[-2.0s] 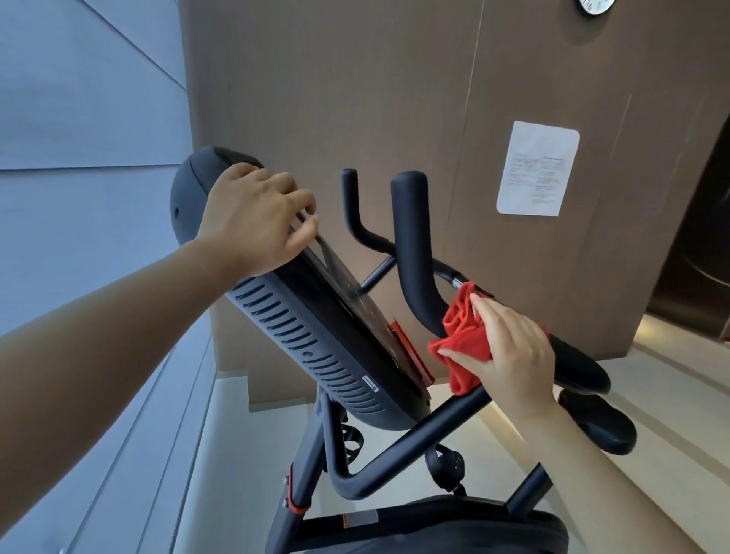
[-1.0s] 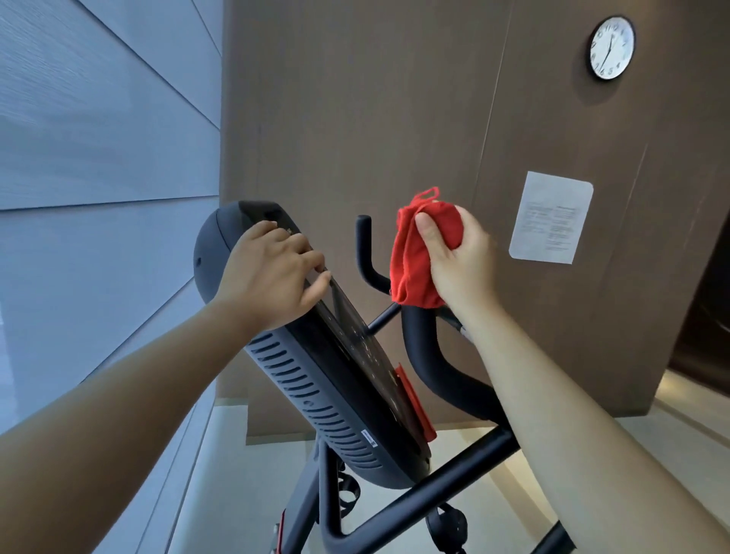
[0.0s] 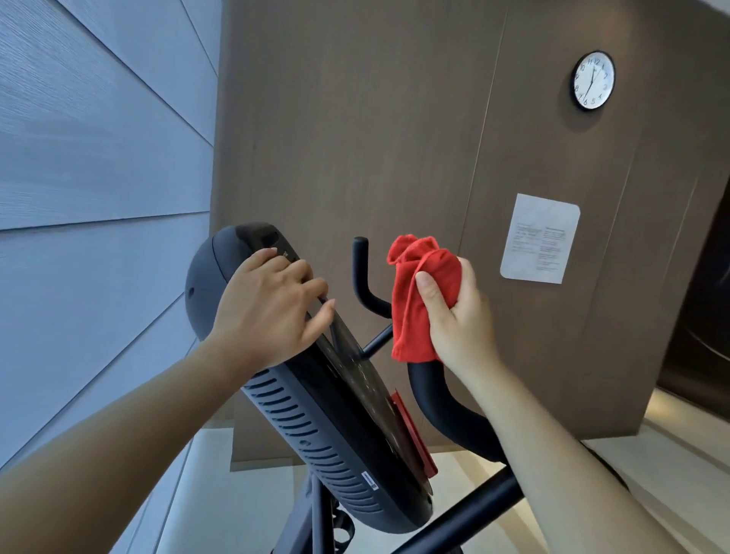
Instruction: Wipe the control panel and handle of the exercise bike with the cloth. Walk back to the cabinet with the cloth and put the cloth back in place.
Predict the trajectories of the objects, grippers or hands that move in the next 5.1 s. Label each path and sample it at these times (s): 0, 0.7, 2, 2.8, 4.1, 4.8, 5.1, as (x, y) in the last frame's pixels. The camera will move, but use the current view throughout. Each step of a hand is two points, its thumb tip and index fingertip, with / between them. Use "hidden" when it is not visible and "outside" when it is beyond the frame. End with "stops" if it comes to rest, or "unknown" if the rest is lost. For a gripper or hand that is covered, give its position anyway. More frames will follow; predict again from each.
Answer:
red cloth: (420, 297) (429, 350) (440, 379) (502, 434) outside outside outside
left hand: (334, 295)/(314, 298) (334, 291)/(310, 299) (332, 290)/(307, 301) (334, 341)/(325, 329) outside outside outside
right hand: (419, 271)/(427, 261) (428, 323)/(452, 269) (438, 364)/(438, 294) (493, 410)/(488, 402) outside outside outside

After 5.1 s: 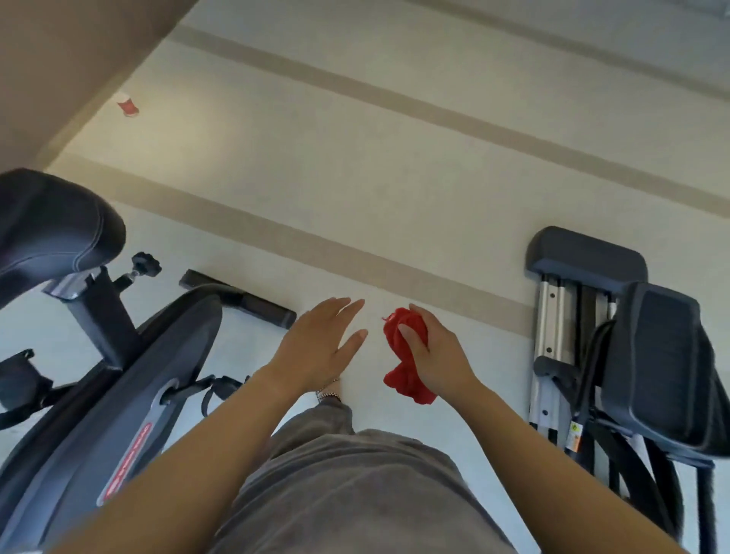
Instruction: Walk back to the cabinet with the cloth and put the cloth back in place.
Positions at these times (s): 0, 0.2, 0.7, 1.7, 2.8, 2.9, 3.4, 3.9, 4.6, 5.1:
red cloth: (405, 354) (420, 258) (470, 107) outside outside outside outside outside outside outside
left hand: (362, 330)/(361, 295) (380, 225)/(382, 202) (447, 82)/(446, 73) outside outside outside outside outside outside outside
right hand: (403, 323)/(407, 305) (419, 230)/(419, 222) (468, 92)/(473, 88) outside outside outside outside outside outside outside

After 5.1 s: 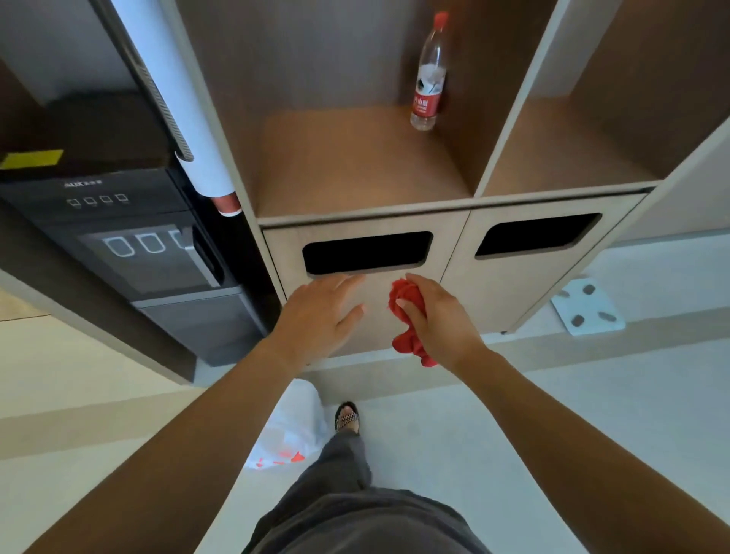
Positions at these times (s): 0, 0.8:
red cloth: (408, 320) (366, 163)
left hand: (360, 304)/(361, 271) (343, 146)/(337, 131)
right hand: (405, 295)/(404, 272) (364, 144)/(367, 129)

